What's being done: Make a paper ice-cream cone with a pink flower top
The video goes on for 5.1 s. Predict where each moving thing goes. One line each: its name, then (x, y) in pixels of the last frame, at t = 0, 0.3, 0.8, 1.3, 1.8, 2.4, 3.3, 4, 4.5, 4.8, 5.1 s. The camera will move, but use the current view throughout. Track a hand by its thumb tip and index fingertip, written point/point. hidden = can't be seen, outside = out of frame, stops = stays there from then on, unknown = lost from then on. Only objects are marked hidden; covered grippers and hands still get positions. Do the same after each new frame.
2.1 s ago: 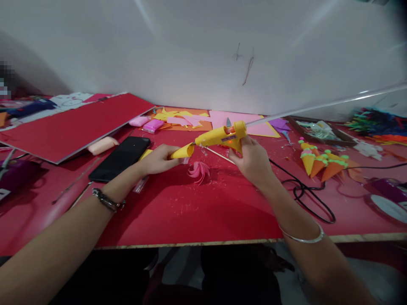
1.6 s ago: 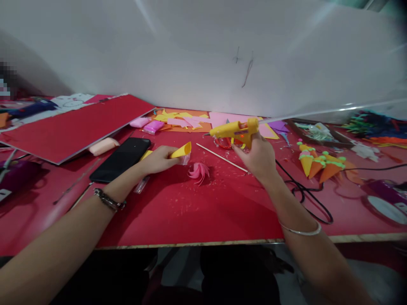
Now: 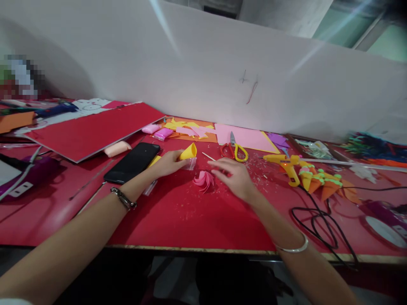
yellow paper cone: (188, 152) (188, 152) (190, 153) (189, 153) (197, 170) (198, 173) (198, 173) (183, 169) stops
pink paper flower: (203, 180) (203, 180) (208, 173) (220, 171) (223, 176) (223, 176) (223, 176) (223, 178) (216, 177) (208, 186) (205, 182)
left hand: (191, 160)/(186, 162) (192, 160)/(187, 162) (193, 161)/(187, 164) (194, 161)/(186, 165) (193, 173)/(193, 171) (193, 178)/(196, 171) (194, 177)/(197, 170) (197, 173)/(201, 159) (212, 189)/(217, 161) (215, 202)/(222, 175) (214, 195)/(218, 179)
right hand: (214, 169)/(208, 164) (207, 174)/(199, 173) (215, 170)/(209, 168) (223, 163)/(219, 160) (241, 154)/(234, 150) (247, 151)/(244, 144) (243, 153)/(234, 154) (228, 171)/(224, 170) (229, 169)/(226, 169) (221, 179)/(217, 180) (218, 180)/(214, 174)

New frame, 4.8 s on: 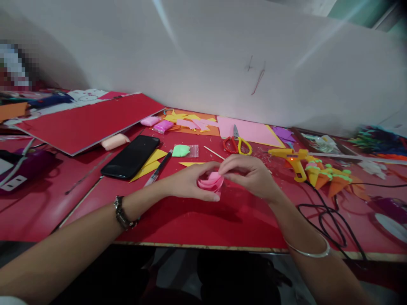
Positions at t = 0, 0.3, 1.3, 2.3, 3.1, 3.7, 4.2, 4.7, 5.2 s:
pink paper flower: (211, 181) (208, 177) (202, 166) (209, 171) (211, 171) (217, 162) stops
left hand: (219, 199)/(225, 170) (217, 191)/(221, 174) (211, 172)/(209, 167) (207, 177)/(215, 157) (213, 180)/(220, 158) (213, 165)/(215, 155) (213, 161)/(211, 167) (212, 158)/(215, 162) (210, 159)/(211, 163)
right hand: (225, 174)/(220, 175) (222, 175)/(218, 169) (230, 157)/(222, 169) (201, 182)/(201, 165) (210, 175)/(204, 167) (217, 169)/(213, 160) (213, 171)/(210, 157) (215, 168)/(212, 160) (216, 167)/(213, 163)

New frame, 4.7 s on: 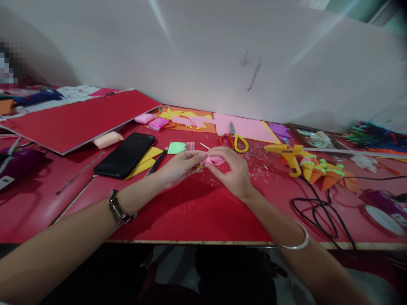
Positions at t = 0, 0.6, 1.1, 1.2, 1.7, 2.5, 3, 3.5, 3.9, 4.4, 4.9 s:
yellow paper cone: (179, 160) (179, 160) (196, 164) (196, 165) (201, 157) (203, 156) (202, 155) (202, 155) (202, 156) (202, 157) (204, 160)
pink paper flower: (214, 159) (214, 160) (220, 156) (220, 155) (221, 152) (220, 152) (218, 153) (218, 156) stops
left hand: (207, 155)/(210, 158) (206, 155)/(206, 160) (196, 173)/(198, 162) (197, 171)/(198, 163) (200, 165)/(202, 153) (203, 165)/(203, 151) (203, 164)/(202, 151) (202, 164)/(203, 151) (201, 164)/(203, 154) (199, 163)/(202, 156) (202, 165)/(203, 161)
right hand: (210, 164)/(207, 156) (212, 164)/(209, 159) (216, 159)/(215, 155) (216, 159)/(216, 154) (220, 154)/(221, 149) (218, 154)/(218, 150) (216, 155)/(215, 151) (214, 157)/(215, 153) (213, 160)/(212, 156) (213, 161)/(211, 153) (212, 162)/(208, 148)

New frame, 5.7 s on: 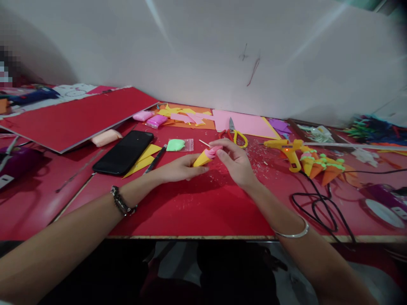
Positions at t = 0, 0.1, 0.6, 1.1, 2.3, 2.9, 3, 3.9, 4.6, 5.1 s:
yellow paper cone: (202, 159) (202, 159) (202, 160) (205, 174) (209, 150) (212, 148) (212, 148) (201, 155) (200, 153) (204, 161)
pink paper flower: (211, 152) (211, 153) (214, 150) (207, 166) (212, 135) (216, 133) (216, 134) (192, 146) (198, 138) (208, 148)
left hand: (209, 169)/(203, 171) (210, 170)/(203, 173) (209, 173)/(206, 173) (210, 176)/(217, 170) (210, 171)/(209, 174) (209, 168)/(209, 176) (209, 168)/(209, 176) (211, 159)/(214, 158) (209, 157)/(206, 160) (209, 166)/(206, 169)
right hand: (218, 150)/(210, 147) (216, 152)/(210, 146) (221, 150)/(212, 135) (200, 176)/(193, 163) (206, 158)/(201, 159) (206, 161)/(202, 161) (205, 161)/(202, 163) (205, 166)/(208, 170) (202, 166)/(201, 169) (213, 153)/(211, 145)

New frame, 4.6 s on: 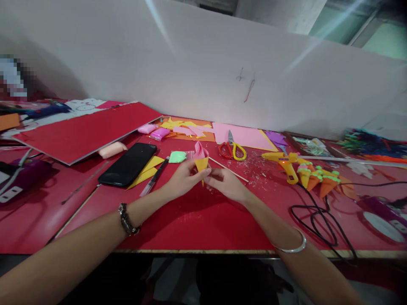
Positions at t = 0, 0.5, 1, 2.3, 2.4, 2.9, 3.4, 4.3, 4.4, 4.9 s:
yellow paper cone: (202, 166) (205, 173) (205, 174) (199, 178) (201, 178) (212, 171) (211, 175) (210, 180) stops
pink paper flower: (200, 152) (209, 161) (212, 163) (207, 173) (209, 170) (213, 165) stops
left hand: (210, 170)/(208, 173) (210, 179)/(207, 181) (210, 181)/(212, 175) (210, 187)/(218, 154) (210, 185)/(217, 154) (208, 172)/(208, 168) (207, 171)/(206, 170) (209, 168)/(209, 171) (210, 168)/(209, 170) (212, 174)/(211, 158)
right hand: (204, 178)/(202, 181) (214, 166)/(212, 159) (216, 167)/(214, 163) (206, 184)/(202, 170) (207, 181)/(205, 169) (211, 174)/(211, 163) (214, 169)/(211, 163) (218, 168)/(212, 165) (216, 169)/(212, 164) (207, 177)/(206, 165)

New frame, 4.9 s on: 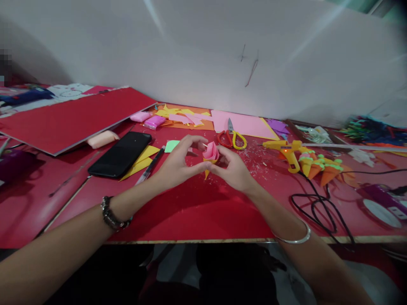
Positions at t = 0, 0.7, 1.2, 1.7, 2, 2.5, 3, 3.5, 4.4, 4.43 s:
yellow paper cone: (207, 168) (204, 162) (198, 169) (199, 172) (197, 165) (195, 168) (195, 169) (196, 169) (212, 155) (211, 155)
pink paper flower: (211, 152) (205, 153) (198, 160) (199, 163) (197, 155) (190, 152) (190, 152) (191, 152) (197, 152) (197, 152)
left hand: (210, 163)/(209, 146) (210, 165)/(212, 161) (216, 170)/(219, 167) (216, 176)/(214, 169) (212, 166)/(211, 142) (209, 158)/(204, 139) (210, 159)/(206, 141) (210, 159)/(206, 142) (184, 156)/(179, 141) (183, 154)/(178, 140)
right hand: (205, 166)/(203, 153) (203, 169)/(200, 164) (199, 176)/(194, 168) (197, 182)/(193, 178) (194, 179)/(196, 183) (193, 181)/(197, 186) (194, 181)/(198, 185) (194, 181)/(197, 185) (222, 157)/(224, 166) (223, 156)/(225, 165)

